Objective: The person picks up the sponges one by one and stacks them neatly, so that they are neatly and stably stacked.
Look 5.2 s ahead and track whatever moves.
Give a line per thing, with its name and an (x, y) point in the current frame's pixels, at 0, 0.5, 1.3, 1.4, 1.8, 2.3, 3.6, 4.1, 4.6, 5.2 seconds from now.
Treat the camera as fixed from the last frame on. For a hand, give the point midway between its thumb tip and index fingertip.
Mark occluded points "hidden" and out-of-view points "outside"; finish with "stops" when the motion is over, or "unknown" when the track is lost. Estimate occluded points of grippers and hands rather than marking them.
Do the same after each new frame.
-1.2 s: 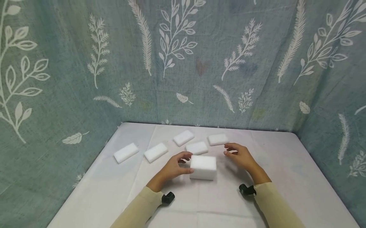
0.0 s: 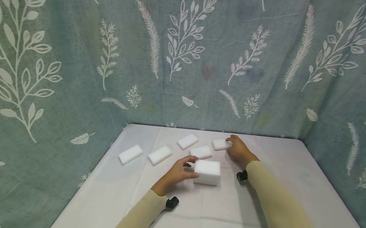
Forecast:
white rectangular sponge: (221, 144) (223, 145) (219, 156) (219, 157) (214, 161) (211, 163) (208, 166) stops
right hand: (220, 144) (219, 146) (215, 155) (215, 157) (210, 160) (207, 163) (203, 167) stops

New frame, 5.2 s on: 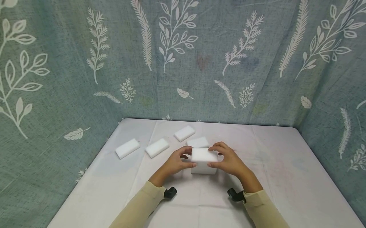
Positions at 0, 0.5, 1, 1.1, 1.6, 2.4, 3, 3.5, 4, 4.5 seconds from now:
left hand: (189, 157) (189, 156) (189, 156) (188, 156) (188, 156) (184, 146) (186, 143) (185, 146) (184, 143) (185, 140)

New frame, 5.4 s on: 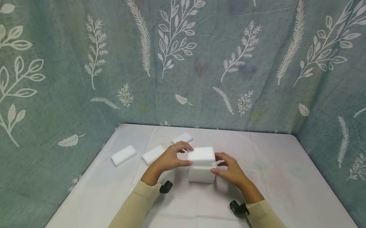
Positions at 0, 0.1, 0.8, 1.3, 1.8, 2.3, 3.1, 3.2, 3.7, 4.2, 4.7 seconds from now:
left hand: (185, 157) (186, 157) (188, 159) (188, 161) (187, 161) (185, 155) (173, 139) stops

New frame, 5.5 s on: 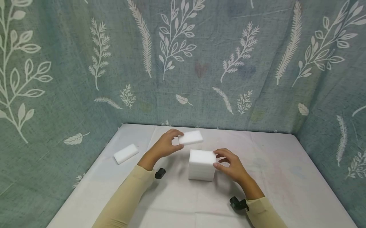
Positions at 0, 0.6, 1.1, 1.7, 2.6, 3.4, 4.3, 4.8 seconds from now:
white rectangular sponge: (190, 137) (198, 143) (201, 149) (204, 153) stops
left hand: (177, 140) (183, 145) (186, 150) (189, 154) (187, 156) (187, 158) (187, 158) (179, 155)

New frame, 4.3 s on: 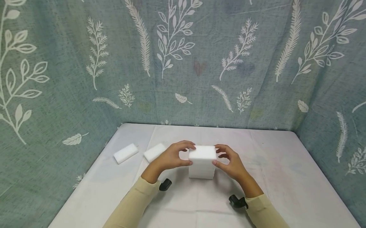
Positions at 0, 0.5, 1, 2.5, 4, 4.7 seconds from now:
white rectangular sponge: (155, 152) (155, 152) (155, 152) (156, 153) (178, 140) (187, 141)
left hand: (187, 156) (179, 154) (160, 154) (145, 155) (165, 142) (172, 143)

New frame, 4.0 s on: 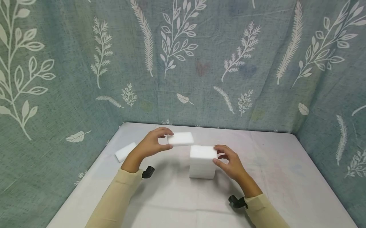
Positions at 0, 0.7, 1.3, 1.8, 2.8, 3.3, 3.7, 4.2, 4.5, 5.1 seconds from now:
white rectangular sponge: (181, 139) (189, 140) (199, 144) (203, 147) (204, 150) stops
left hand: (166, 141) (174, 142) (183, 146) (187, 148) (188, 151) (188, 151) (188, 153) (188, 152) (184, 151) (162, 151)

